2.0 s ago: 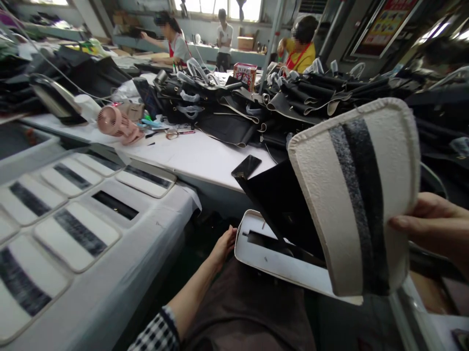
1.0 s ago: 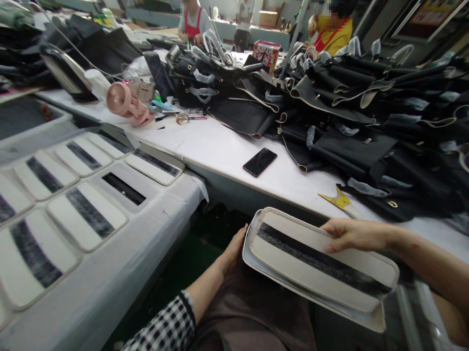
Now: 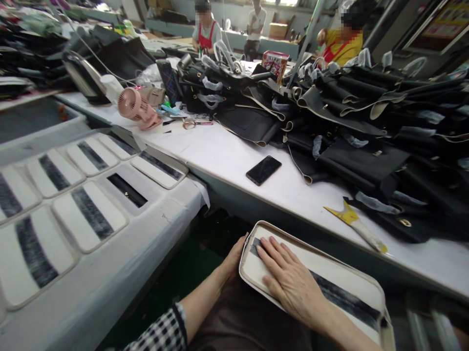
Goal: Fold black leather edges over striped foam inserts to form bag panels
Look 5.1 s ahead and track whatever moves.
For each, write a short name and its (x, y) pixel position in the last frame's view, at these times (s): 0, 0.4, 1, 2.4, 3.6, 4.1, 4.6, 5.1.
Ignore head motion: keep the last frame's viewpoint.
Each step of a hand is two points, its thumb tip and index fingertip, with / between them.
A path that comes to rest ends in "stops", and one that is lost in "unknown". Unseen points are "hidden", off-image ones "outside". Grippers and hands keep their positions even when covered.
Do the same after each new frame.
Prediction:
black leather bag body with white lining: (304, 302) (305, 310) (310, 307) (304, 309) (316, 311) (318, 301) (318, 303) (303, 299)
left hand: (250, 235)/(260, 239) (248, 235)/(257, 235) (252, 239)/(257, 239) (260, 241)/(256, 237) (353, 332)/(346, 305) outside/(384, 325) outside/(392, 328) outside/(392, 322)
right hand: (266, 274)/(257, 248) (263, 272)/(260, 243) (265, 271)/(263, 242) (268, 277)/(271, 240) (442, 297)/(413, 292) unknown

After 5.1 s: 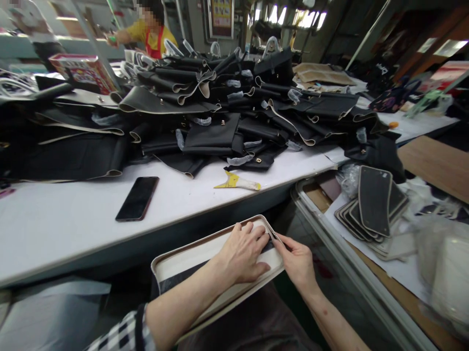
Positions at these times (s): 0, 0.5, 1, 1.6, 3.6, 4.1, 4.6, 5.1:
white foam insert with black stripe: (216, 270) (215, 272) (216, 273) (214, 270) (235, 250) (235, 249) (228, 257) (227, 266)
black leather bag body with white lining: (221, 291) (221, 293) (221, 295) (221, 289) (233, 249) (233, 247) (226, 261) (230, 282)
left hand: (273, 268)/(270, 239) (269, 269)/(269, 235) (270, 270)/(268, 238) (267, 259)/(260, 245) (232, 242)/(246, 220) (238, 240)/(248, 223) (238, 241)/(249, 222) (212, 243)/(222, 234)
right hand: (275, 240)/(271, 233) (277, 245)/(269, 238) (271, 242)/(271, 246) (265, 240)/(273, 232) unknown

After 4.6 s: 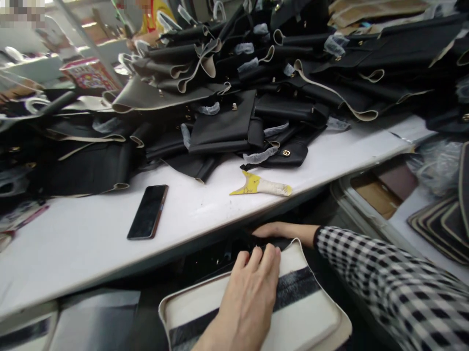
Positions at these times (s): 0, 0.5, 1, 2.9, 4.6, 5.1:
white foam insert with black stripe: (253, 307) (252, 317) (252, 325) (245, 330) (241, 339) (242, 330)
black leather bag body with white lining: (251, 304) (258, 345) (257, 350) (244, 348) outside outside
left hand: (266, 281)/(279, 249) (229, 288)/(242, 272) (194, 301)/(201, 286) (177, 274)/(188, 280) outside (310, 341)/outside
right hand: (245, 230)/(252, 238) (224, 234)/(240, 254) (216, 257)/(233, 257) (170, 305)/(192, 305) unknown

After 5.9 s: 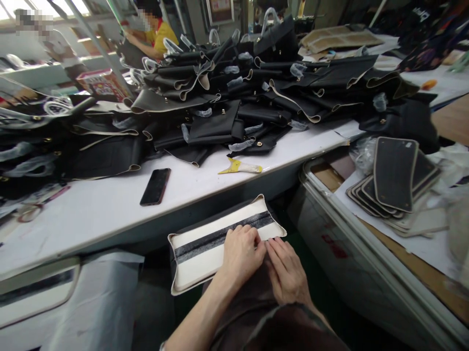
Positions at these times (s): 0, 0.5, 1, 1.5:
left hand: (260, 240)/(257, 246) (243, 257)/(241, 260) (233, 257)/(232, 261) (194, 280)/(194, 283)
right hand: (274, 265)/(270, 248) (264, 261)/(263, 244) (245, 269)/(242, 251) (222, 283)/(217, 264)

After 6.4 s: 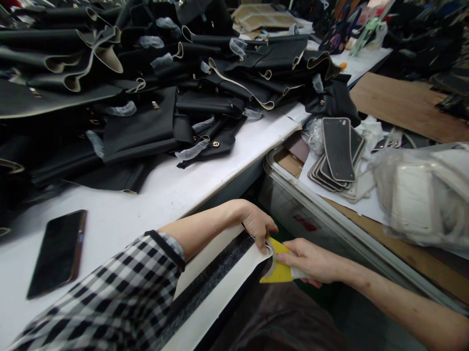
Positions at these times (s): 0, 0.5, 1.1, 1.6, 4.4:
white foam insert with black stripe: (209, 283) (212, 279) (211, 280) (185, 311) (207, 287)
black leather bag body with white lining: (224, 307) (225, 303) (226, 301) (199, 333) (223, 297)
yellow scraper with white-wrapped handle: (287, 269) (285, 271) (271, 272) (259, 289) (247, 211)
left hand: (262, 256)/(280, 236) (258, 251)/(278, 234) (255, 250)/(275, 242) (235, 209)/(237, 201) (230, 221)/(232, 213)
right hand: (276, 255)/(286, 267) (269, 254)/(275, 270) (256, 251)/(263, 273) (251, 257)/(249, 293) (235, 209)/(241, 222)

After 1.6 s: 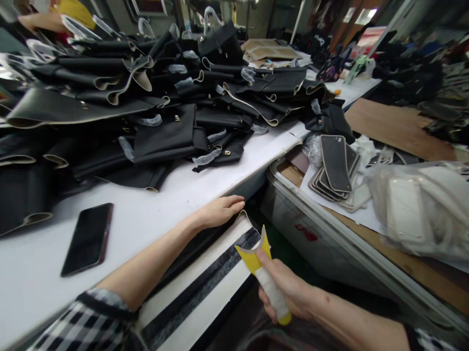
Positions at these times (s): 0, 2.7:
white foam insert with black stripe: (202, 291) (219, 274)
black leather bag body with white lining: (214, 309) (233, 283)
yellow scraper with white-wrapped handle: (265, 277) (253, 212)
left hand: (246, 205)/(246, 201) (241, 217)/(240, 212)
right hand: (259, 249)/(257, 282) (242, 210)/(247, 223)

